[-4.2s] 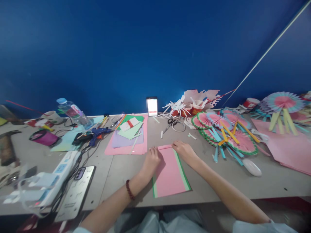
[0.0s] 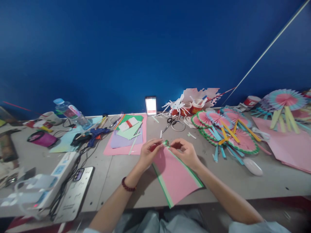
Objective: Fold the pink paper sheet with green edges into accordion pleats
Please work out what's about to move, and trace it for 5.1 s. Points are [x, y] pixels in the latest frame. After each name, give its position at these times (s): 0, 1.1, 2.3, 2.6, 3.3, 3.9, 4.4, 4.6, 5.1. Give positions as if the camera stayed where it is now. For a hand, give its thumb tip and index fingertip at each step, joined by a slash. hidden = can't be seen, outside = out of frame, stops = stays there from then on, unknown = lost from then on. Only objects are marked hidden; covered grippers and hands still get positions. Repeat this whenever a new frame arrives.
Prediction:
pink paper sheet with green edges: [176, 175] [146, 187] [166, 194] [169, 191] [178, 178] [179, 178] [155, 193] [152, 185] [153, 192]
left hand: [163, 145]/[164, 142] [166, 149]/[165, 148] [166, 146]/[165, 143] [165, 145]/[164, 146] [165, 147]/[163, 147] [166, 148]/[163, 150] [165, 151]/[164, 152] [165, 152]/[165, 154] [165, 151]/[164, 155]
right hand: [169, 147]/[171, 147] [168, 147]/[171, 146] [166, 149]/[167, 141] [166, 149]/[165, 144] [169, 146]/[162, 143] [168, 147]/[164, 145] [167, 147]/[165, 147] [167, 148]/[165, 148] [167, 148]/[166, 150]

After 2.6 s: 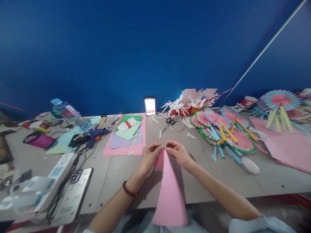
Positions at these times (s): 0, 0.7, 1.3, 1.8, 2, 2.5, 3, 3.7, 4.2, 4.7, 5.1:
pink paper sheet with green edges: [169, 191] [177, 178] [179, 178] [155, 194] [152, 185] [153, 192] [161, 196] [183, 184] [184, 191] [184, 197] [165, 196]
left hand: [165, 145]/[163, 146] [164, 147]/[162, 147] [165, 148]/[163, 150] [165, 151]/[164, 152] [164, 152]/[164, 154] [165, 152]/[164, 155] [165, 153]/[164, 156] [166, 150]/[163, 154] [165, 147]/[162, 153] [166, 148]/[163, 154] [166, 150]/[163, 155]
right hand: [166, 149]/[164, 144] [168, 146]/[161, 143] [167, 147]/[164, 145] [167, 147]/[164, 147] [167, 148]/[164, 148] [167, 148]/[165, 150] [168, 151]/[165, 151] [167, 151]/[163, 148] [165, 150]/[160, 147] [166, 148]/[161, 149] [166, 148]/[163, 152]

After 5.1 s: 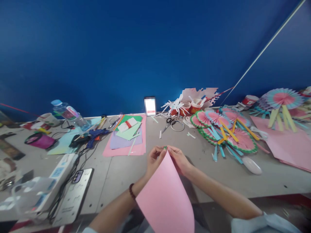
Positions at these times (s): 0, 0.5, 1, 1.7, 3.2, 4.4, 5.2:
pink paper sheet with green edges: [166, 196] [158, 186] [144, 178] [160, 183] [161, 176] [166, 172] [170, 172]
small creased pink paper strip: hidden hidden hidden [157, 142] [149, 122] stops
right hand: [166, 148]/[163, 152] [166, 147]/[164, 152] [171, 142]/[166, 144] [167, 148]/[166, 143] [167, 147]/[167, 147] [168, 143]/[168, 145] [170, 139]/[172, 142]

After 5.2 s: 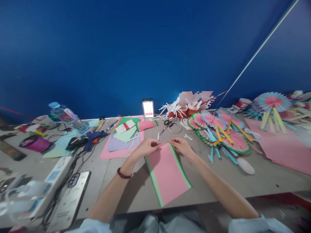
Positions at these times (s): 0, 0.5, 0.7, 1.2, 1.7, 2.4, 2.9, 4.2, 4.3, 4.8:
pink paper sheet with green edges: [167, 173] [159, 127] [155, 132] [155, 138] [155, 138] [155, 138] [155, 138] [156, 139] stops
left hand: [162, 148]/[160, 150] [155, 135]/[158, 133] [157, 150]/[161, 148] [165, 154]/[165, 155] [167, 150]/[166, 152] [164, 151]/[167, 153] [164, 153]/[167, 153] [166, 154]/[167, 153] stops
right hand: [168, 141]/[169, 144] [175, 133]/[170, 132] [171, 148]/[166, 148] [169, 153]/[167, 154] [170, 149]/[169, 151] [170, 150]/[171, 152] [170, 150]/[171, 152] [170, 153]/[170, 154] [171, 153]/[170, 154] [172, 154]/[172, 156]

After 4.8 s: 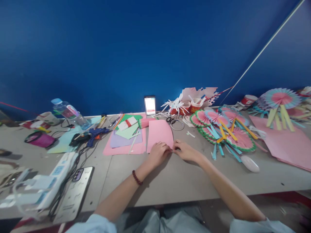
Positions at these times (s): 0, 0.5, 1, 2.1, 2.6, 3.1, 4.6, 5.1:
left hand: [169, 150]/[169, 151] [169, 150]/[170, 151] [170, 150]/[170, 151] [169, 150]/[170, 151] [169, 152]/[171, 152] [168, 155]/[170, 153] [169, 159]/[172, 154] [169, 154]/[171, 153]
right hand: [173, 151]/[174, 153] [174, 150]/[174, 151] [172, 151]/[174, 154] [174, 150]/[175, 152] [175, 149]/[174, 150] [182, 162]/[172, 154] stops

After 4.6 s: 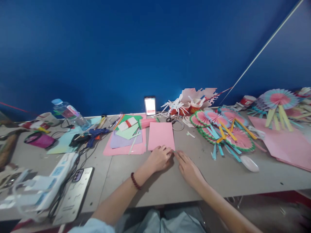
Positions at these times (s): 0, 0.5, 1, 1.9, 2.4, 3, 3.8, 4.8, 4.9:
pink paper sheet with green edges: [161, 137] [162, 137] [164, 135] [164, 145] [166, 146] [161, 150] [170, 138] [170, 158] [172, 161]
left hand: [170, 159]/[173, 154] [169, 154]/[172, 153] [172, 145]/[172, 147] [168, 140]/[165, 139] [167, 136]/[164, 138] [168, 139]/[163, 138] [165, 132]/[169, 134] [163, 129]/[163, 133] [163, 129]/[163, 133]
right hand: [182, 164]/[172, 154] [182, 162]/[172, 154] [176, 145]/[176, 145] [166, 137]/[168, 138] [167, 136]/[168, 136] [166, 137]/[165, 135] [167, 131]/[166, 129] [169, 123]/[171, 124] [168, 124]/[168, 124]

